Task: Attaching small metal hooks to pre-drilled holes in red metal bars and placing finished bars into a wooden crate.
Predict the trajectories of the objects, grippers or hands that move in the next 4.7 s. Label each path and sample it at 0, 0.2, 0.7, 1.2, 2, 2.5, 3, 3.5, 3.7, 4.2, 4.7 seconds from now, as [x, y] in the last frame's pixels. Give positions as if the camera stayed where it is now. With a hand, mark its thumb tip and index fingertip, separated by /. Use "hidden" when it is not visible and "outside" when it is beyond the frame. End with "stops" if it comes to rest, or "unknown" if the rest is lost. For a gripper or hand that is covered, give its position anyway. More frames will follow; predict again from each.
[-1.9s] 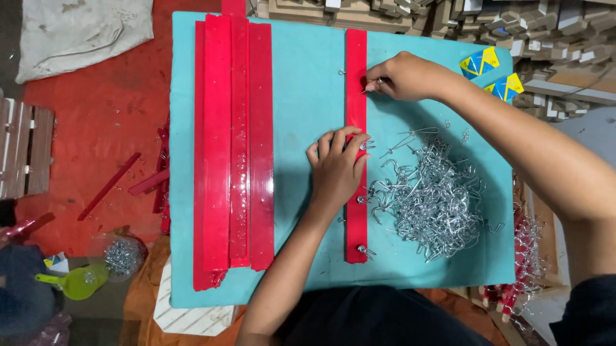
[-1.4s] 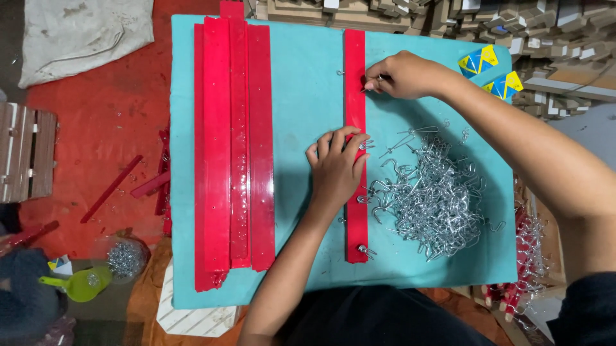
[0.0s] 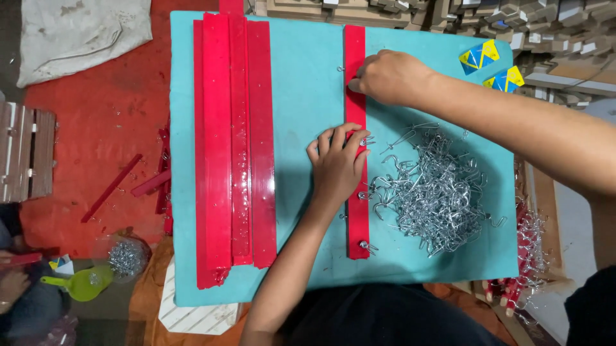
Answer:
metal screw hook: hidden hidden hidden [386, 152] [364, 42] [369, 37] stops
right hand: [368, 84]/[363, 82] [370, 87]/[362, 91] [360, 95]/[383, 77] [397, 157]/[398, 152] [367, 40]/[369, 41] [374, 30]/[379, 34] [378, 31]/[387, 38] [378, 28]/[388, 34] [377, 27]/[385, 32] stops

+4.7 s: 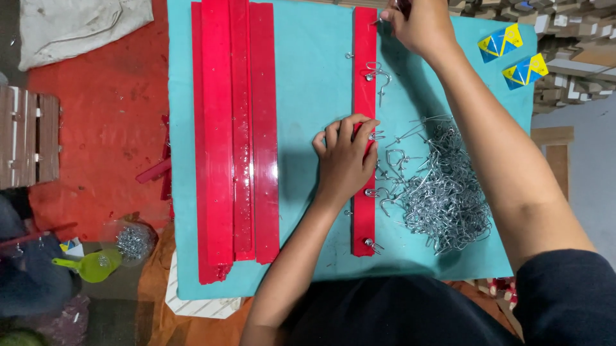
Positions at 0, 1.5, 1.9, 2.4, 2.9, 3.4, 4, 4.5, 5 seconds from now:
red bar with hooks: [364, 133] [364, 144] [376, 144] [376, 146] [367, 141] [416, 157] [608, 226] [522, 201] [524, 194]
metal screw hook: [372, 70] [391, 85] [390, 86] [395, 93] [392, 88] [498, 110] outside [569, 206] hidden
metal screw hook: [381, 19] [398, 29] [394, 23] [388, 16] [381, 8] [493, 16] outside [592, 192] [581, 193]
left hand: [373, 144]/[374, 122] [373, 157]/[355, 118] [390, 154]/[368, 119] [387, 157]/[368, 122] [367, 150]/[357, 119] [403, 159]/[394, 126] outside [533, 221]/[499, 205] [518, 204]/[495, 190]
right hand: [390, 10]/[397, 13] outside outside/[388, 23] [359, 29]/outside [408, 70]/[451, 21] [432, 236]/[425, 205] [571, 244]/[592, 222] [510, 197]/[503, 199] [477, 203]/[486, 199]

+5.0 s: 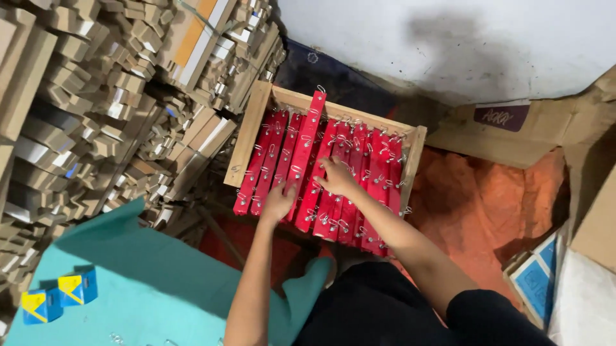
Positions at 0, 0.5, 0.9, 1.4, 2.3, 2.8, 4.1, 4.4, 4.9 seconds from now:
red bar with hooks: [302, 156] [297, 169] [300, 166] [301, 167] [312, 161] [266, 223] hidden hidden hidden
left hand: [298, 186]/[289, 185] [283, 201]/[281, 200] [295, 195]/[287, 191] [294, 188]/[289, 184] [310, 185]/[300, 180] [306, 262]/[308, 233] outside outside outside
right hand: [315, 179]/[318, 162] [323, 164]/[323, 158] [320, 166]/[323, 163] [327, 162]/[329, 159] [333, 163]/[329, 146] [335, 198]/[319, 190] outside outside outside

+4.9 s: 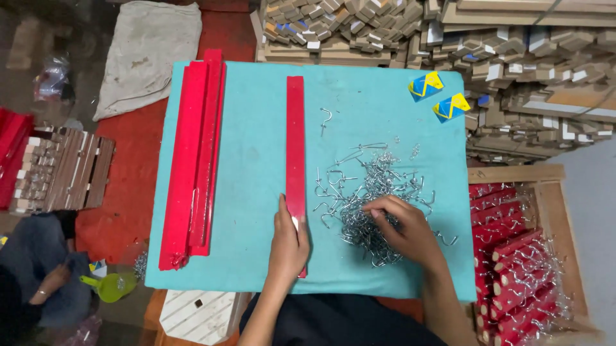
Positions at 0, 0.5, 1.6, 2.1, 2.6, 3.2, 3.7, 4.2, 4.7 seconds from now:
plain red bar: [296, 175] [293, 170] [287, 145] [266, 58] [292, 156] [289, 176] [293, 175] [290, 171] [290, 167]
tiny metal screw eye: hidden hidden hidden hidden hidden [384, 140] [316, 119] [288, 113] [288, 112]
left hand: [302, 222]/[283, 196] [298, 218]/[297, 204] [289, 173]/[288, 163] [283, 134]/[276, 114] [271, 127]/[275, 117] [272, 146]/[285, 147] [295, 137]/[295, 118] [306, 144]/[275, 98] [309, 146]/[278, 98]
right hand: [373, 213]/[364, 211] [414, 182]/[405, 177] [398, 151]/[399, 140] [404, 158]/[403, 148] [408, 154]/[407, 151] [395, 143]/[392, 135] [324, 119]/[318, 112] [293, 114]/[290, 110] [292, 114]/[293, 110]

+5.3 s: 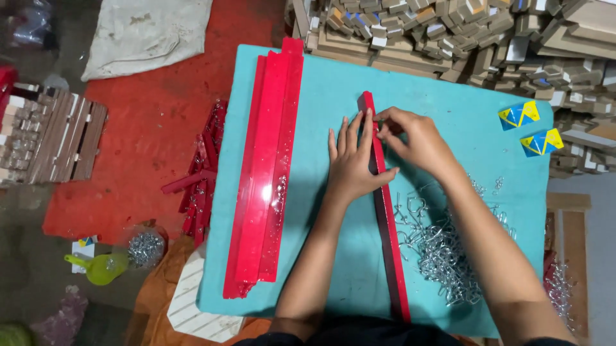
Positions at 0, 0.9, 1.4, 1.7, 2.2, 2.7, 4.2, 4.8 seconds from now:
tiny metal screw eye: [375, 123] hidden hidden [376, 138] hidden hidden hidden [379, 129]
left hand: [394, 172]/[369, 110] [394, 175]/[368, 110] [397, 178]/[371, 114] [397, 182]/[372, 116] [397, 181]/[368, 117] [396, 182]/[368, 116] [392, 181]/[365, 118] [398, 199]/[372, 147]
right hand: [387, 137]/[380, 122] [380, 134]/[388, 134] [383, 139]/[386, 134] [382, 145]/[385, 133] [377, 136]/[385, 137] [373, 139]/[383, 138] [371, 136]/[380, 143] [500, 159]/[499, 152]

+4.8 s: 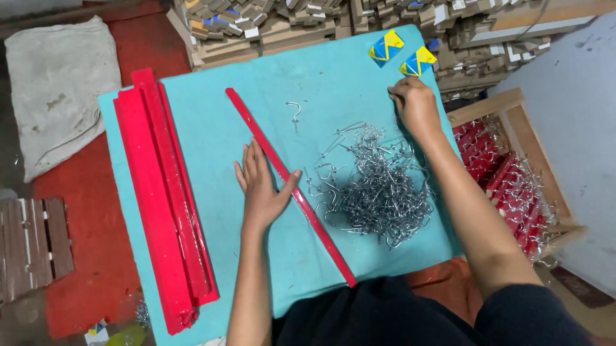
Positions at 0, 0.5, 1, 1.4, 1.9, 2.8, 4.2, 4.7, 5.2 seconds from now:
plain red bar: [290, 185] [291, 181] [289, 166] stops
tiny metal screw eye: [250, 119] [249, 114] [252, 103] [253, 102] [254, 104] [248, 104] [254, 106] stops
tiny metal screw eye: [390, 91] [387, 115] [330, 228] [329, 228] [330, 231] hidden [336, 224] [328, 230] [323, 236]
left hand: [299, 173]/[254, 137] [356, 266]/[305, 212] [350, 255]/[303, 201] [349, 255]/[303, 200] [343, 257]/[303, 200] [345, 255]/[300, 202] [349, 255]/[311, 210] stops
right hand: [393, 97]/[389, 91] [395, 115]/[389, 113] [338, 235]/[333, 227] [334, 232]/[332, 227] [330, 237]/[334, 234] [336, 230]/[324, 217] [342, 232]/[339, 222] [335, 234]/[333, 231] [321, 238]/[326, 241]

